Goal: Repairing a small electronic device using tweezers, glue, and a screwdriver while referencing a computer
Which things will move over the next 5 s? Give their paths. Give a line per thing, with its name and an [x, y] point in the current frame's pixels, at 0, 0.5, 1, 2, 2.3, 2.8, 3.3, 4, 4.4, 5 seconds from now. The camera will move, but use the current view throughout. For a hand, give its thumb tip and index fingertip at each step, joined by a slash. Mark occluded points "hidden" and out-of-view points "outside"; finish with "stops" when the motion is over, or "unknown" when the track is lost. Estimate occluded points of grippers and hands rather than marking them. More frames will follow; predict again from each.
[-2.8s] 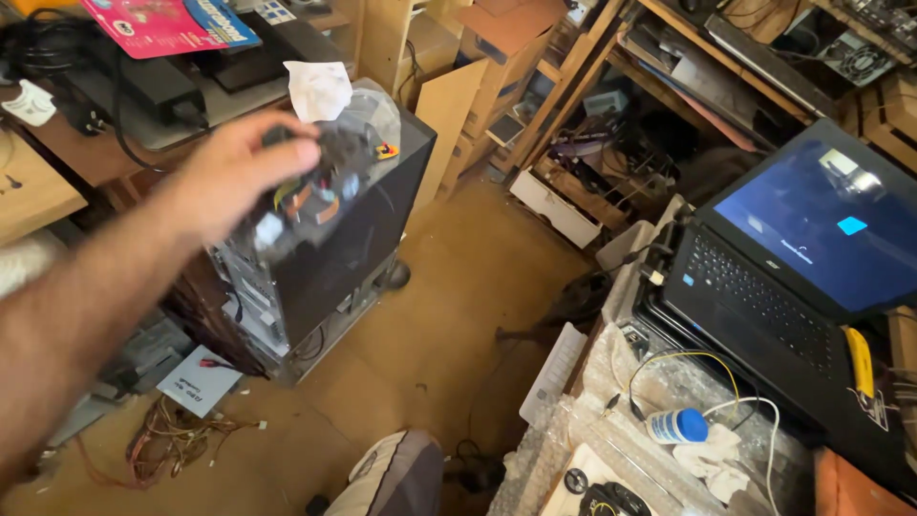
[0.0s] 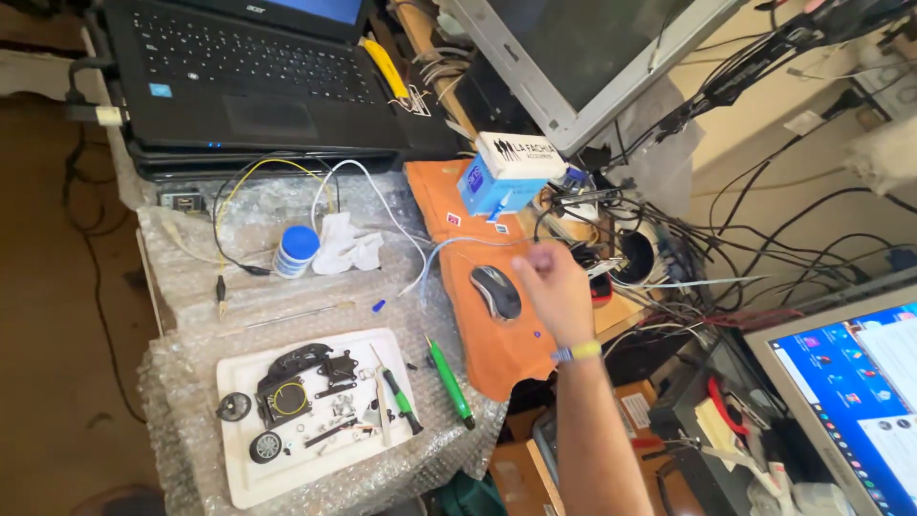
small blue glue tube with white nozzle: [497, 209] [497, 209] [538, 204] [389, 418] [346, 415] [299, 413] [317, 424] [333, 446] [326, 449] [325, 468]
crumpled white tissue: [345, 245] [345, 245] [345, 245] [345, 245] [345, 245] [352, 254] [467, 345] [438, 409] [370, 417] [393, 427]
right hand: [517, 264]/[529, 257] [508, 217]/[525, 225] [505, 215]/[520, 223] [372, 461]/[364, 418] [394, 374]/[382, 314] [368, 254]/[361, 236] [473, 324]/[447, 299] [410, 400]/[433, 363] [389, 456]/[380, 412] [418, 441]/[409, 433]

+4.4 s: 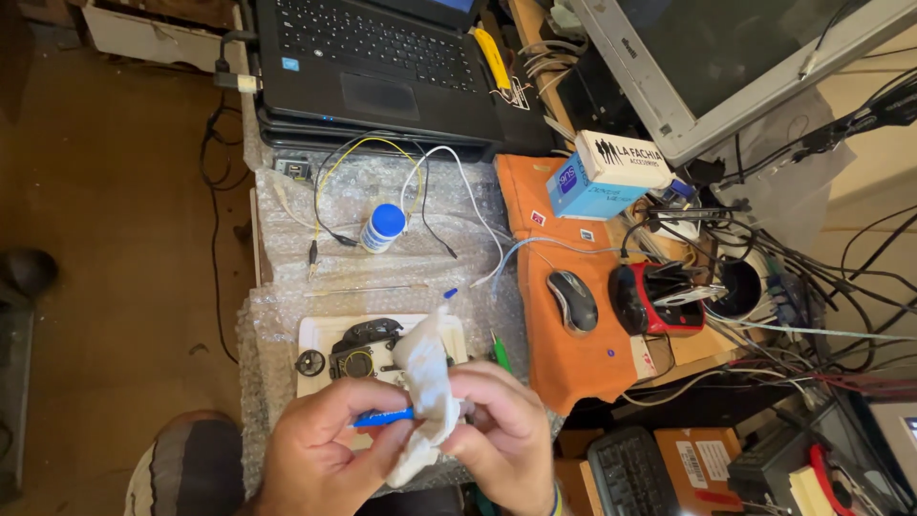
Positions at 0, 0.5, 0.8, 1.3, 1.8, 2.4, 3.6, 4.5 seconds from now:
small blue glue tube with white nozzle: [387, 417] [381, 434] [378, 429] [378, 444] [358, 442] [359, 433] [371, 439] [376, 443]
crumpled white tissue: [427, 394] [450, 408] [451, 412] [433, 420] [458, 216] [470, 249] stops
small blue glue cap: [450, 292] [450, 292] [450, 292] [450, 292] [450, 292] hidden [445, 408] [427, 425]
left hand: [419, 426]/[412, 408] [414, 442]/[410, 428] [414, 437]/[409, 422] [412, 458]/[410, 440] [380, 453]/[376, 438] [386, 440]/[376, 423] [396, 443]/[393, 426] [408, 442]/[403, 426]
right hand: [439, 435]/[433, 391] [470, 427]/[461, 416] [466, 415]/[460, 408] [455, 435]/[445, 435] [469, 228]/[478, 224] [448, 305]/[453, 304] [459, 413]/[449, 393] [426, 442]/[435, 418]

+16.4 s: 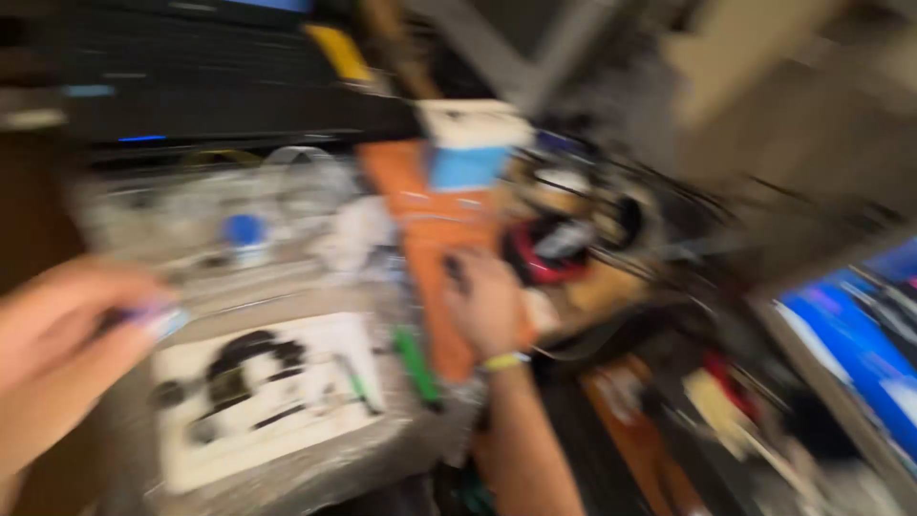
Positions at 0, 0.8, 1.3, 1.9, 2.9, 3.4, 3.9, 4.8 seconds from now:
small blue glue tube with white nozzle: [150, 315] [154, 211] [164, 223] hidden hidden hidden hidden hidden
black and silver computer mouse: [457, 272] [428, 286] [426, 286] [447, 295] stops
left hand: [155, 309]/[156, 284] [158, 221]/[159, 218] [154, 216]/[151, 211] [265, 313]/[267, 278] [554, 494]/[561, 475] [559, 508]/[564, 486] [557, 506]/[576, 484] [553, 512]/[571, 483]
right hand: [450, 282]/[444, 256] [423, 294]/[421, 262] [422, 295]/[421, 261] [451, 339]/[465, 305] outside/[580, 495] outside/[589, 509] [572, 513]/[592, 500] outside/[595, 511]

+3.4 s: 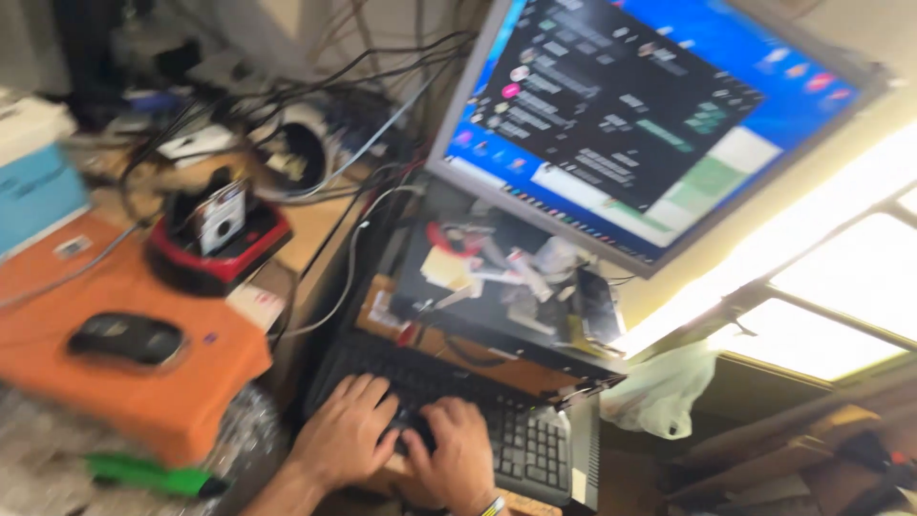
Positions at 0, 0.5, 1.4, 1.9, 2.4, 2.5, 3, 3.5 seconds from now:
left hand: [395, 435]/[390, 414] [394, 433]/[400, 403] [392, 442]/[394, 407] [400, 447]/[401, 393] [400, 451]/[403, 392] [399, 452]/[403, 396] [409, 453]/[414, 398] [404, 457]/[404, 401]
right hand: [405, 434]/[419, 414] [408, 429]/[419, 404] [421, 425]/[427, 409] [419, 431]/[427, 404] stops

